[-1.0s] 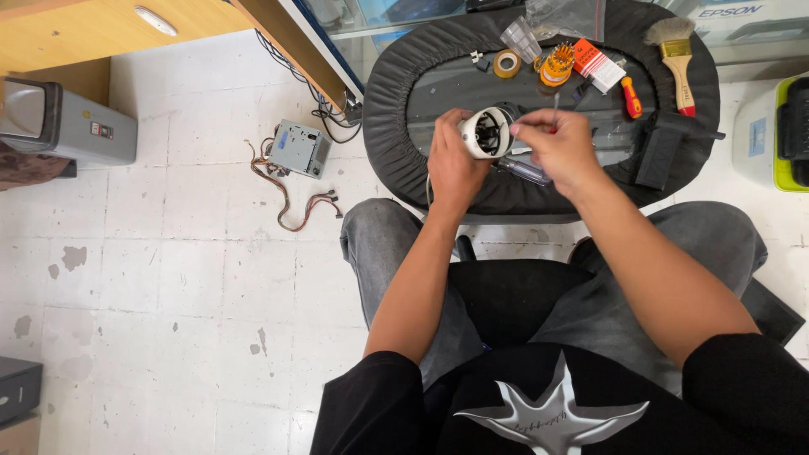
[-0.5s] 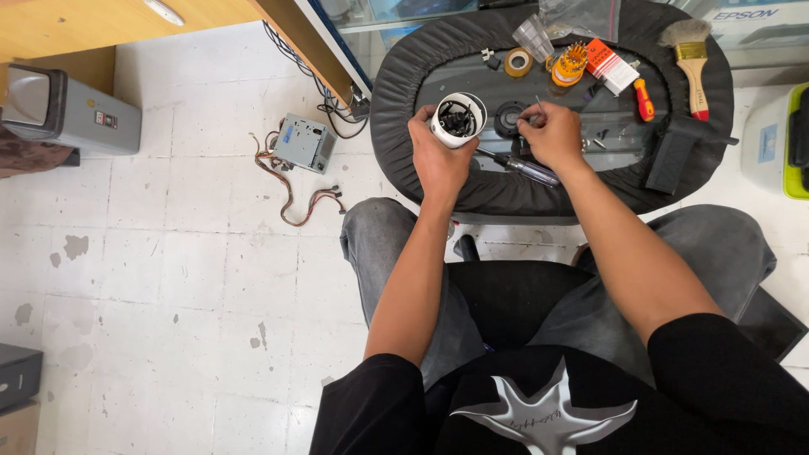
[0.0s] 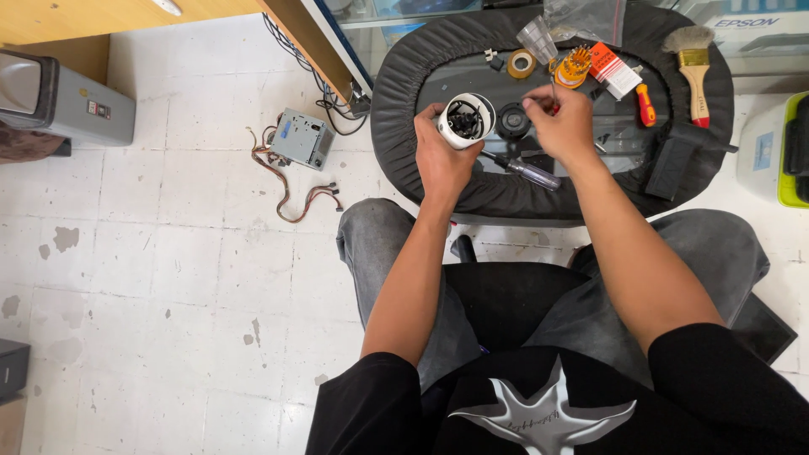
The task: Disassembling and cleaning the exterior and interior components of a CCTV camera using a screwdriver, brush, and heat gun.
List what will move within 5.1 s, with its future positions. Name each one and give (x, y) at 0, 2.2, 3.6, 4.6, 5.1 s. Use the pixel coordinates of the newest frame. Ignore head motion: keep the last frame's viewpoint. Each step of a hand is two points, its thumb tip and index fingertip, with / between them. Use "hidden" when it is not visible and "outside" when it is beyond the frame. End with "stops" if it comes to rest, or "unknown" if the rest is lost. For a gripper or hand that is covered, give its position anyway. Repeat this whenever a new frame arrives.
white CCTV camera housing: (465, 120) (495, 141) (515, 157) (519, 166) (520, 163)
black camera circuit board module: (465, 121) (493, 142) (515, 157) (520, 166) (522, 164)
screwdriver with clear and red handle: (554, 104) outside hidden hidden hidden
left hand: (474, 136)/(438, 104) (507, 163)/(471, 122) (523, 171)/(501, 136) (528, 176)/(511, 139) (527, 170)/(512, 137)
right hand: (528, 103)/(526, 97) outside (527, 163)/(525, 153) (529, 173)/(527, 165) (532, 169)/(530, 159)

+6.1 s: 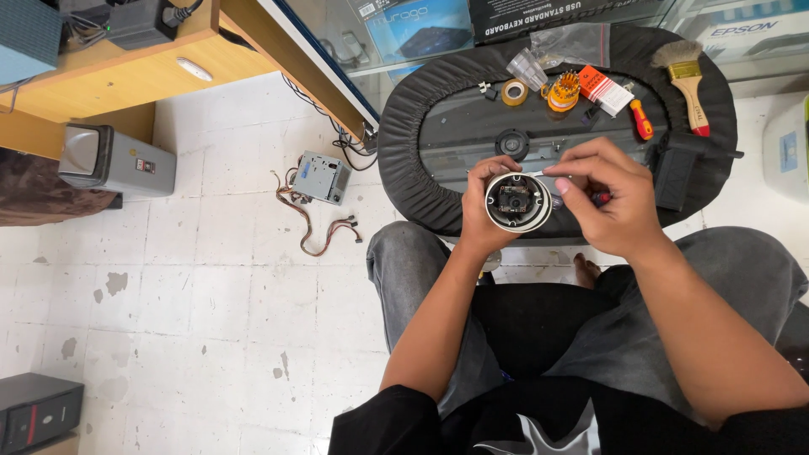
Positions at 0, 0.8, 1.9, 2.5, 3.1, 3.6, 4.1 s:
white CCTV camera housing: (517, 202) (518, 212) (517, 212) (516, 218) (521, 216) stops
black camera circuit board module: (513, 200) (513, 210) (512, 210) (510, 215) (517, 224) (520, 227) (521, 228)
thin black gasket ring: (514, 202) (513, 213) (513, 212) (512, 217) (518, 222) (521, 226) (523, 227)
screwdriver with clear and red handle: (598, 198) (589, 203) (590, 203) (590, 208) (563, 255) stops
left hand: (537, 203)/(500, 174) (538, 207)/(498, 186) (549, 236)/(496, 184) (538, 217)/(495, 188) (527, 206)/(495, 192) (525, 207)/(500, 195) (528, 201)/(505, 195)
right hand: (560, 178)/(549, 172) (554, 191)/(540, 182) (553, 200)/(540, 183) (555, 214)/(541, 187) (501, 231)/(520, 203) (506, 228)/(519, 203) (511, 218)/(511, 203)

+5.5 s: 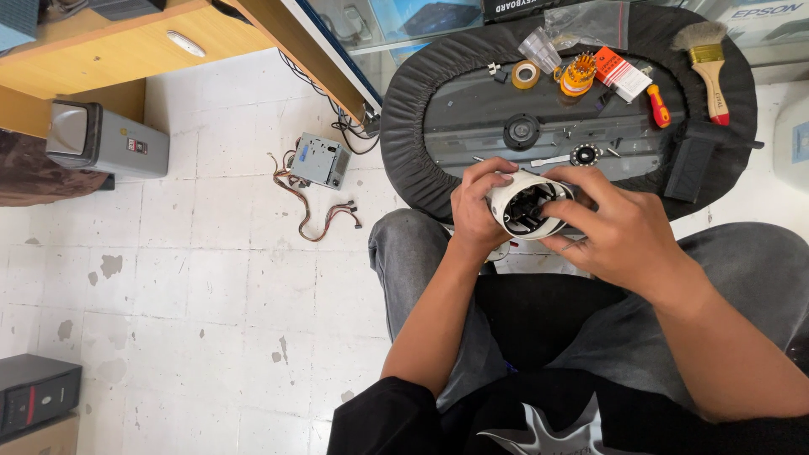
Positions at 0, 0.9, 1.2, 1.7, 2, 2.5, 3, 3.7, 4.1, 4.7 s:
white CCTV camera housing: (526, 205) (534, 201) (547, 198) (540, 184) (489, 152) (502, 171) (514, 181) (529, 186) (538, 192) (544, 197)
black camera circuit board module: (528, 207) (535, 200) (544, 194) (534, 184) (485, 155) (498, 171) (509, 178) (525, 184) (537, 191) (543, 196)
thin black gasket ring: (531, 209) (537, 203) (562, 202) (613, 135) (605, 131) (619, 140) (627, 133) stops
screwdriver with clear and red handle: hidden (615, 227) (646, 200) (688, 159) (686, 101) hidden hidden hidden hidden hidden
left hand: (537, 198)/(505, 180) (543, 195)/(511, 170) (552, 204)/(527, 163) (556, 205)/(519, 156) (515, 172)/(467, 137) (521, 180)/(479, 149) (528, 180)/(495, 155) (547, 191)/(510, 157) (551, 193)/(520, 161) (556, 197)/(526, 164)
right hand: (548, 224)/(550, 215) (564, 233)/(563, 222) (578, 197)/(590, 187) (648, 130)/(653, 128) (622, 116)/(628, 118) (613, 120)/(616, 113) (526, 193)/(529, 172) (560, 193)/(561, 192) (552, 218)/(552, 203) (553, 216)/(554, 212)

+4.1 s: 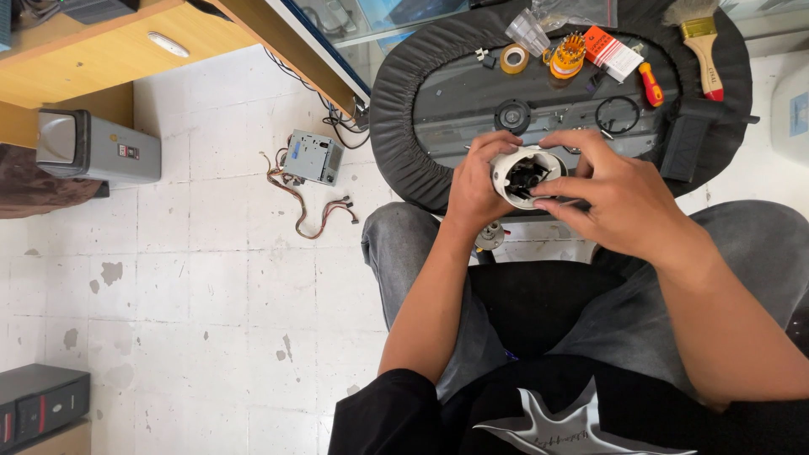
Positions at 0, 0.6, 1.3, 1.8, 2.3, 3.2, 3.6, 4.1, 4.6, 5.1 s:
white CCTV camera housing: (527, 178) (534, 183) (528, 179) (544, 185) (542, 181) (536, 177) (536, 184) (540, 187) stops
black camera circuit board module: (526, 177) (533, 182) (527, 177) (546, 185) (554, 183) (569, 171) (578, 177) (589, 177) (592, 141) (586, 139)
screwdriver with clear and red handle: hidden hidden hidden hidden hidden (642, 165) (646, 166) (657, 167) (646, 146) (628, 151)
left hand: (541, 179)/(508, 147) (545, 182)/(513, 150) (545, 182)/(507, 148) (549, 178)/(525, 153) (548, 182)/(523, 149) (553, 186)/(521, 145) (552, 192)/(520, 152) (558, 201)/(522, 155) (558, 205)/(528, 145) (566, 204)/(537, 149)
right hand: (542, 204)/(542, 189) (543, 202)/(543, 198) (531, 201)/(542, 154) (550, 200)/(559, 165) (560, 200)/(566, 164) (587, 184)/(582, 138) (594, 185)/(586, 138) (607, 187)/(599, 138) (620, 126)/(593, 120) (612, 108)/(586, 126)

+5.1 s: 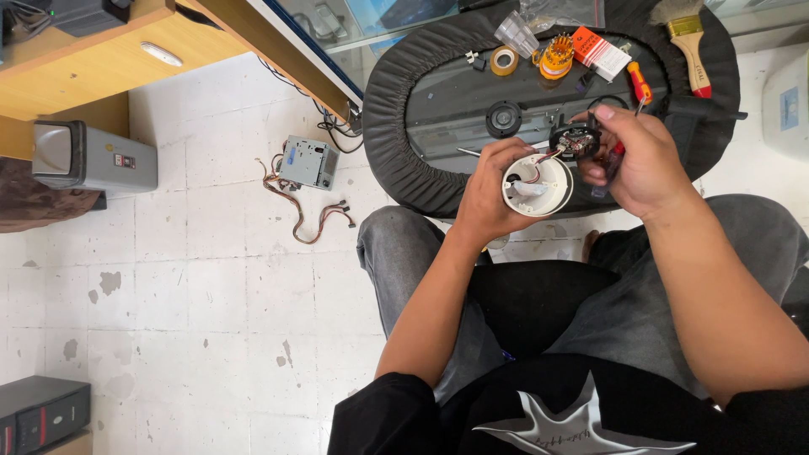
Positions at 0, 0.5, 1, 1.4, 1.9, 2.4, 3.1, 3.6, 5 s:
black camera circuit board module: (575, 140) (563, 148) (574, 152) (568, 150) (570, 149) (576, 142) (571, 154) (579, 137) (576, 161)
screwdriver with clear and red handle: (617, 150) (617, 190) (540, 238) (549, 238) (568, 236) (561, 236) (552, 235) hidden hidden
small white desiccant packet: (530, 191) (522, 183) (520, 186) (516, 184) (521, 185) (524, 186) (516, 183) (525, 165) (523, 193)
left hand: (558, 205)/(527, 151) (547, 191)/(519, 148) (540, 186)/(527, 151) (535, 178)/(519, 147) (545, 185)/(521, 148) (547, 187)/(521, 147) (532, 172)/(522, 151) (543, 177)/(521, 144) (536, 193)/(516, 161)
right hand: (600, 109)/(576, 127) (586, 151)/(589, 150) (536, 225)/(527, 193) (536, 225)/(522, 191) (538, 235)/(530, 194) (546, 214)/(544, 192) (528, 229)/(531, 188) (536, 225)/(537, 174) (538, 236)/(543, 207)

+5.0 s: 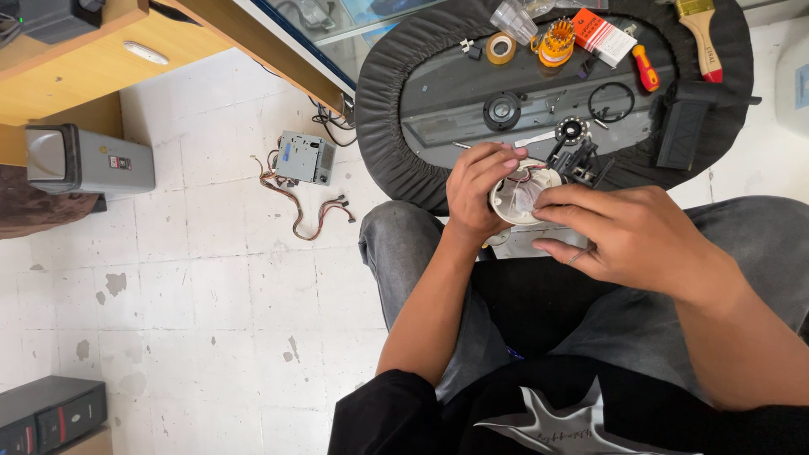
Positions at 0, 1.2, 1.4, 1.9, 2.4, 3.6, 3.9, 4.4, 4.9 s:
white CCTV camera housing: (525, 192) (524, 197) (525, 198) (528, 195) (523, 188) (517, 178) (516, 174) (517, 159) (517, 159)
black camera circuit board module: (578, 163) (580, 168) (583, 170) (585, 167) (573, 153) (562, 143) (564, 139) (568, 127) (563, 124)
screwdriver with clear and red handle: hidden (560, 251) (564, 248) hidden hidden (633, 209) (632, 188) (629, 144) (633, 142)
small white desiccant packet: (522, 197) (516, 200) (517, 202) (519, 200) (519, 189) (521, 180) (519, 178) (526, 162) (526, 163)
left hand: (536, 197)/(514, 164) (529, 192)/(514, 168) (531, 191)/(517, 169) (531, 189)/(520, 167) (528, 183)/(511, 158) (523, 167)/(499, 146) (530, 171)/(499, 143) (540, 180)/(506, 128) (537, 177)/(505, 129)
right hand: (538, 242)/(543, 212) (527, 243)/(532, 204) (530, 239)/(534, 204) (533, 237)/(540, 205) (527, 230)/(533, 198) (586, 179)/(574, 182) (557, 171)/(599, 144) (569, 131)/(574, 105) (574, 128)/(578, 103)

